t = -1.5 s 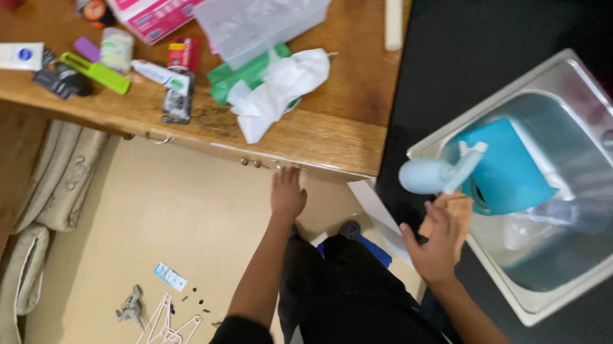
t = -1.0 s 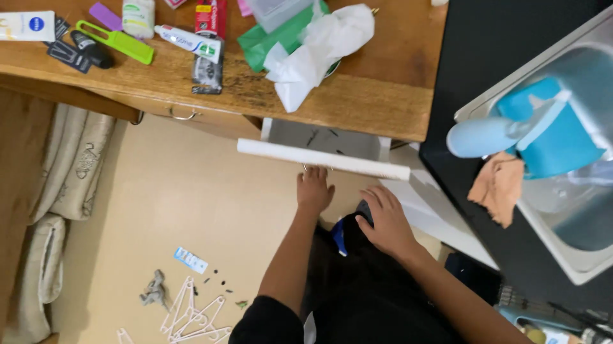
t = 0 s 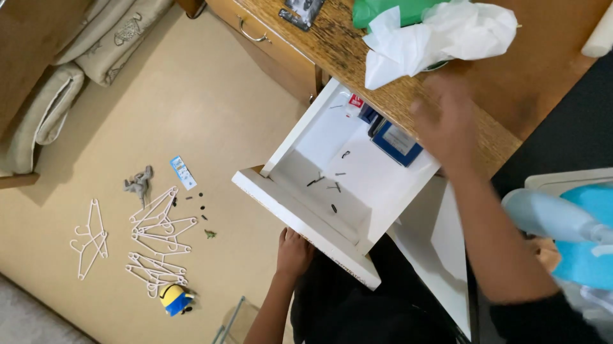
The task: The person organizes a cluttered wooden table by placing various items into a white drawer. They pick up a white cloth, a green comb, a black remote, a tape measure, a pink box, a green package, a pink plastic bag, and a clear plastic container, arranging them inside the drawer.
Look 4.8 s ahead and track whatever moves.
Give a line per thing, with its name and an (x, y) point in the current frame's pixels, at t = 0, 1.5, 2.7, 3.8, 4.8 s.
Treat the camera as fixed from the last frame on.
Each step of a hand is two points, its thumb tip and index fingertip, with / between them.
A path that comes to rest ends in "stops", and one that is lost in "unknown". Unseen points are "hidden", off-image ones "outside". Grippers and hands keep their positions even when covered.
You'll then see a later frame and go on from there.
crumpled white cloth: (436, 40) (348, 147) (346, 110) stops
green pen: hidden hidden (318, 162) (341, 205) (303, 190)
dark pen with silver trim: hidden (454, 49) (454, 49) (411, 150) (312, 188)
left hand: (314, 242)/(309, 227) (313, 201)/(306, 175) (325, 164)/(328, 168) (321, 180)/(339, 200) (309, 192)/(315, 183)
right hand: (416, 106)/(429, 84) (347, 166)/(359, 152) (324, 188)/(324, 168) (415, 149)/(413, 148) (317, 199)/(313, 188)

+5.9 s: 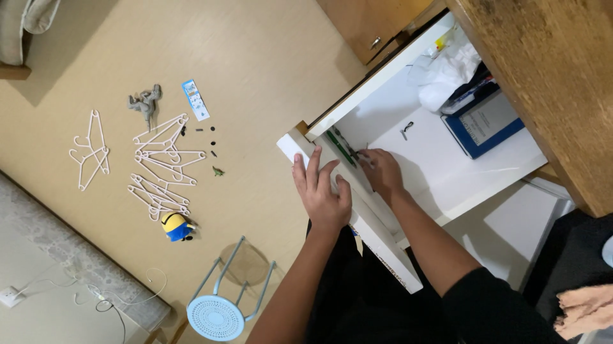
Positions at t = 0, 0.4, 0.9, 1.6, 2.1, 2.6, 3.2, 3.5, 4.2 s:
gold pen: outside outside outside outside outside outside outside outside (338, 138)
small black hair clips: (359, 150) (359, 150) (359, 149) (393, 182) (393, 182) (399, 203) (383, 202) stops
left hand: (337, 179)/(336, 164) (339, 180)/(340, 166) (340, 178)/(342, 168) (344, 177)/(346, 166) (343, 177)/(346, 166) (345, 179)/(346, 168) (345, 180)/(347, 167) (351, 183)/(353, 171) (327, 176)/(327, 165)
right hand: (361, 161)/(362, 152) (366, 160)/(367, 147) (369, 142)/(373, 129) (367, 145)/(366, 138) (375, 135)/(370, 113) (399, 185)/(395, 180) outside outside (350, 147)/(347, 140)

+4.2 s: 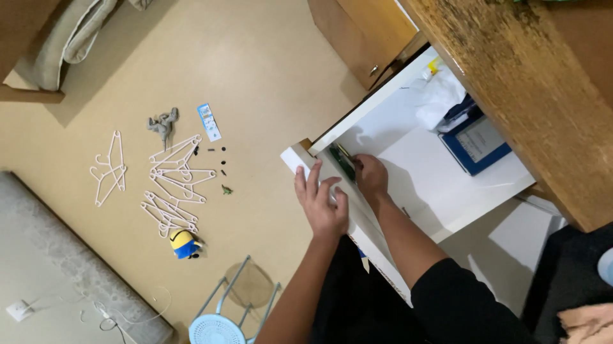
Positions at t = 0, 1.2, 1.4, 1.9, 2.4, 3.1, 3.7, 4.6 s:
white toothpaste tube: hidden hidden (500, 47) (464, 166) (460, 127) (458, 130) stops
red and silver razor package: outside outside outside outside outside outside (448, 189) (465, 149)
left hand: (337, 190)/(338, 181) (336, 190)/(338, 182) (337, 189)/(340, 183) (349, 189)/(353, 183) (348, 191)/(351, 185) (339, 194)/(341, 189) (345, 198)/(347, 193) (340, 193)/(342, 189)

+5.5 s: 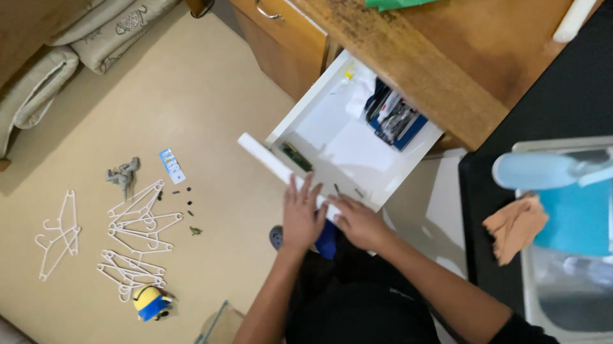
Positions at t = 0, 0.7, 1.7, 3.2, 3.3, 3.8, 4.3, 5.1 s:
white drawer: (347, 139) (326, 164) (359, 141) stops
clear cotton swab container: hidden hidden outside (396, 157) (400, 157) (405, 154) (405, 167) (405, 167)
left hand: (325, 204)/(319, 184) (225, 241)/(218, 214) outside (330, 176)/(331, 165) (333, 177)/(326, 166) (338, 182)/(336, 165) (340, 166)/(340, 158) (170, 55)/(178, 56)
right hand: (333, 218)/(329, 195) (282, 206)/(295, 190) (290, 137)/(296, 149) (378, 160)/(402, 155) (387, 159)/(410, 151) (399, 160)/(420, 146) (341, 170)/(340, 172) (210, 78)/(224, 82)

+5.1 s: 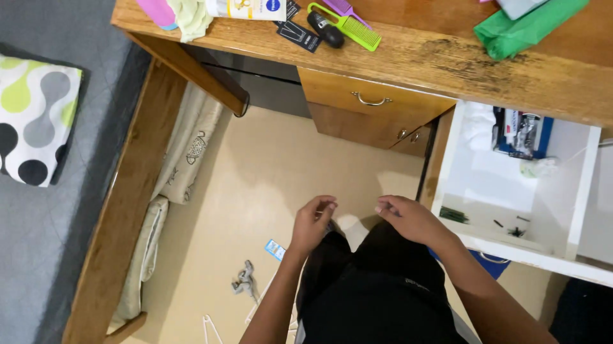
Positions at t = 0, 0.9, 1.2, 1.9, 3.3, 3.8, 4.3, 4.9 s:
lime green comb: (345, 26) (358, 29) (379, 22) (459, 51) (553, 201) (519, 190) (480, 180) (475, 182)
purple comb: (345, 10) (345, 10) (376, 14) (474, 130) (563, 201) (517, 186) (476, 186) (470, 190)
left hand: (334, 206)/(335, 201) (350, 51)/(348, 47) (356, 16)/(352, 2) (457, 53)/(469, 46) (534, 198)/(539, 186) (493, 185)/(497, 170) (530, 230)/(529, 221) (532, 232)/(529, 222)
right hand: (380, 211)/(381, 202) (370, 42)/(380, 23) (386, 36)/(393, 36) (469, 156)/(457, 156) (573, 229)/(566, 213) (528, 208)/(521, 200) (490, 197)/(483, 183) (474, 198)/(469, 183)

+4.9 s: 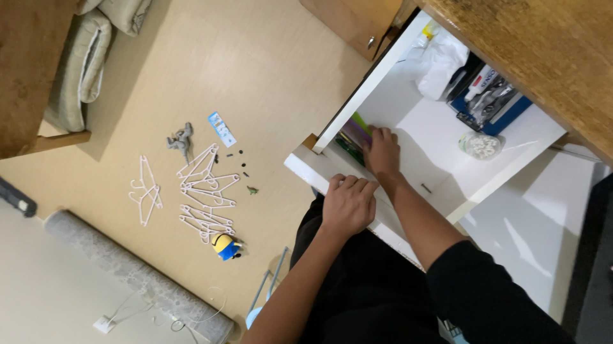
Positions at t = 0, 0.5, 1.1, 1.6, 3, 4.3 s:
lime green comb: (362, 124) (359, 125) (387, 181) stops
purple comb: (356, 133) (354, 133) (382, 171) stops
black hairpin card: outside outside outside outside outside (359, 261)
black hairpin card: outside outside outside outside outside (349, 262)
left hand: (370, 195)/(374, 183) (370, 200)/(373, 189) (306, 184)/(309, 165) (157, 126)/(161, 103) outside (351, 259)/(363, 261)
right hand: (366, 145)/(370, 126) (368, 144)/(366, 128) (368, 158)/(381, 132) (250, 107)/(267, 75) outside (346, 278)/(360, 267)

